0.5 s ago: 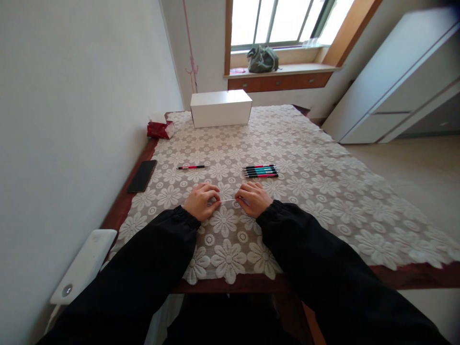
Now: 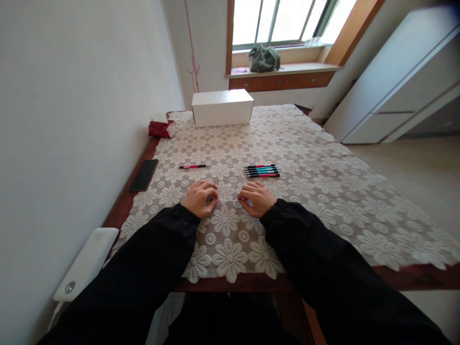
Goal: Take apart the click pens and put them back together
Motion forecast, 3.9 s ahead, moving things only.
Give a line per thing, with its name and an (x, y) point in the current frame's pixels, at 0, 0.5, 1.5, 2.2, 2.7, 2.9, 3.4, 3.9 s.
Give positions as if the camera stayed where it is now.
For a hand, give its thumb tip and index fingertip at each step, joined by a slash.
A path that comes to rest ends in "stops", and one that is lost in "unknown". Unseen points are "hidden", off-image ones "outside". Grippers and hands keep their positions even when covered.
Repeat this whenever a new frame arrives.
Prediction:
left hand: (215, 201)/(217, 200) (220, 203)/(220, 204) (207, 193)/(213, 191) (207, 197)/(214, 195) (213, 200)/(214, 199) (213, 200)/(214, 199) (210, 198)/(214, 197) (221, 205)/(222, 203)
right hand: (238, 200)/(240, 202) (236, 198)/(236, 199) (244, 192)/(241, 192) (247, 191)/(241, 191) (245, 194)/(240, 193) (245, 194)/(240, 193) (248, 192)/(241, 191) (248, 195)/(240, 197)

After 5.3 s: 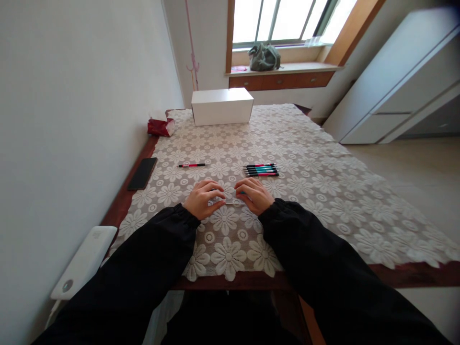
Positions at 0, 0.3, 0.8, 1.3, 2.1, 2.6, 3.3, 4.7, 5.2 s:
teal click pen barrel: (243, 194) (242, 196) (239, 195) (239, 197) (232, 200) (236, 194) (242, 186) (236, 195) (234, 195)
right hand: (237, 195)/(236, 197) (236, 198)/(235, 200) (231, 210)/(231, 208) (230, 205)/(229, 206) (231, 202)/(230, 202) (241, 202)/(232, 197) (244, 188)/(237, 187) (236, 199)/(228, 197) (235, 199)/(227, 198)

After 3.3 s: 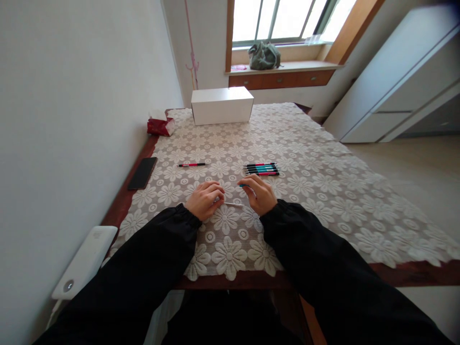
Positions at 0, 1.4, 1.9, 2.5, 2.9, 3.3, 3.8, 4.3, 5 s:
teal click pen barrel: (243, 185) (236, 195) (235, 195) (234, 199) (234, 198) (237, 195) stops
thin white pen refill: (232, 204) (226, 196) (227, 196) (227, 198) (228, 198) (227, 193) (227, 196) (227, 196) (228, 192)
left hand: (224, 202)/(224, 202) (223, 198)/(222, 197) (224, 199)/(222, 199) (226, 200)/(224, 200) (227, 201)/(226, 199) (213, 200)/(216, 196) (217, 197)/(218, 197) (220, 197)/(220, 198) (209, 192)/(211, 184)
right hand: (245, 187)/(237, 186) (236, 198)/(229, 196) (235, 198)/(228, 198) (233, 202)/(228, 201) (235, 201)/(228, 200) (239, 196)/(233, 196) stops

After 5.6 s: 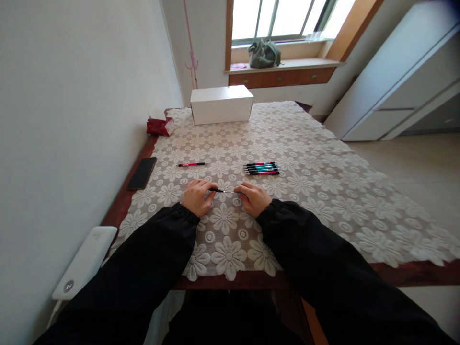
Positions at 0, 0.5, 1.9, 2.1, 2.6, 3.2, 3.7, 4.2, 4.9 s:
black pen grip section: (216, 190) (224, 195) (226, 196) stops
left hand: (214, 192)/(217, 190) (221, 197)/(224, 194) (224, 200)/(226, 196) (224, 200)/(225, 197) (225, 202)/(227, 198) (227, 203)/(228, 196) (225, 200)/(222, 194) (224, 196)/(220, 200) (224, 197)/(221, 200)
right hand: (239, 195)/(233, 194) (234, 199)/(227, 194) stops

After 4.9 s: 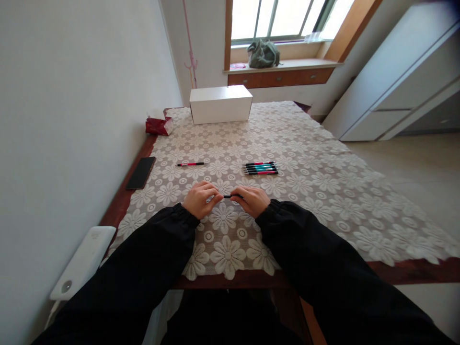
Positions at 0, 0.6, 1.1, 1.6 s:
teal click pen barrel: (236, 196) (233, 192) (233, 192) (261, 176)
black pen grip section: (227, 196) (223, 192) (224, 192) (251, 178)
right hand: (231, 198)/(232, 198) (232, 197)/(232, 194) (236, 193)/(235, 194) (264, 178)/(264, 176)

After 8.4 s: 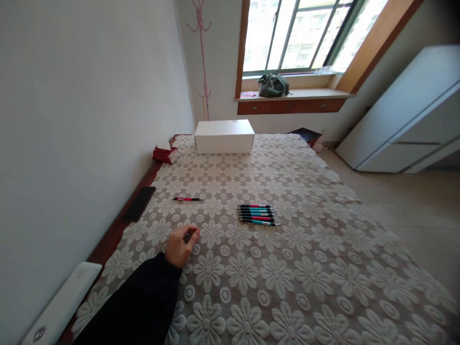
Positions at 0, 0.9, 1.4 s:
left hand: (199, 233)/(200, 234) (206, 246)/(208, 248) (202, 245)/(206, 244)

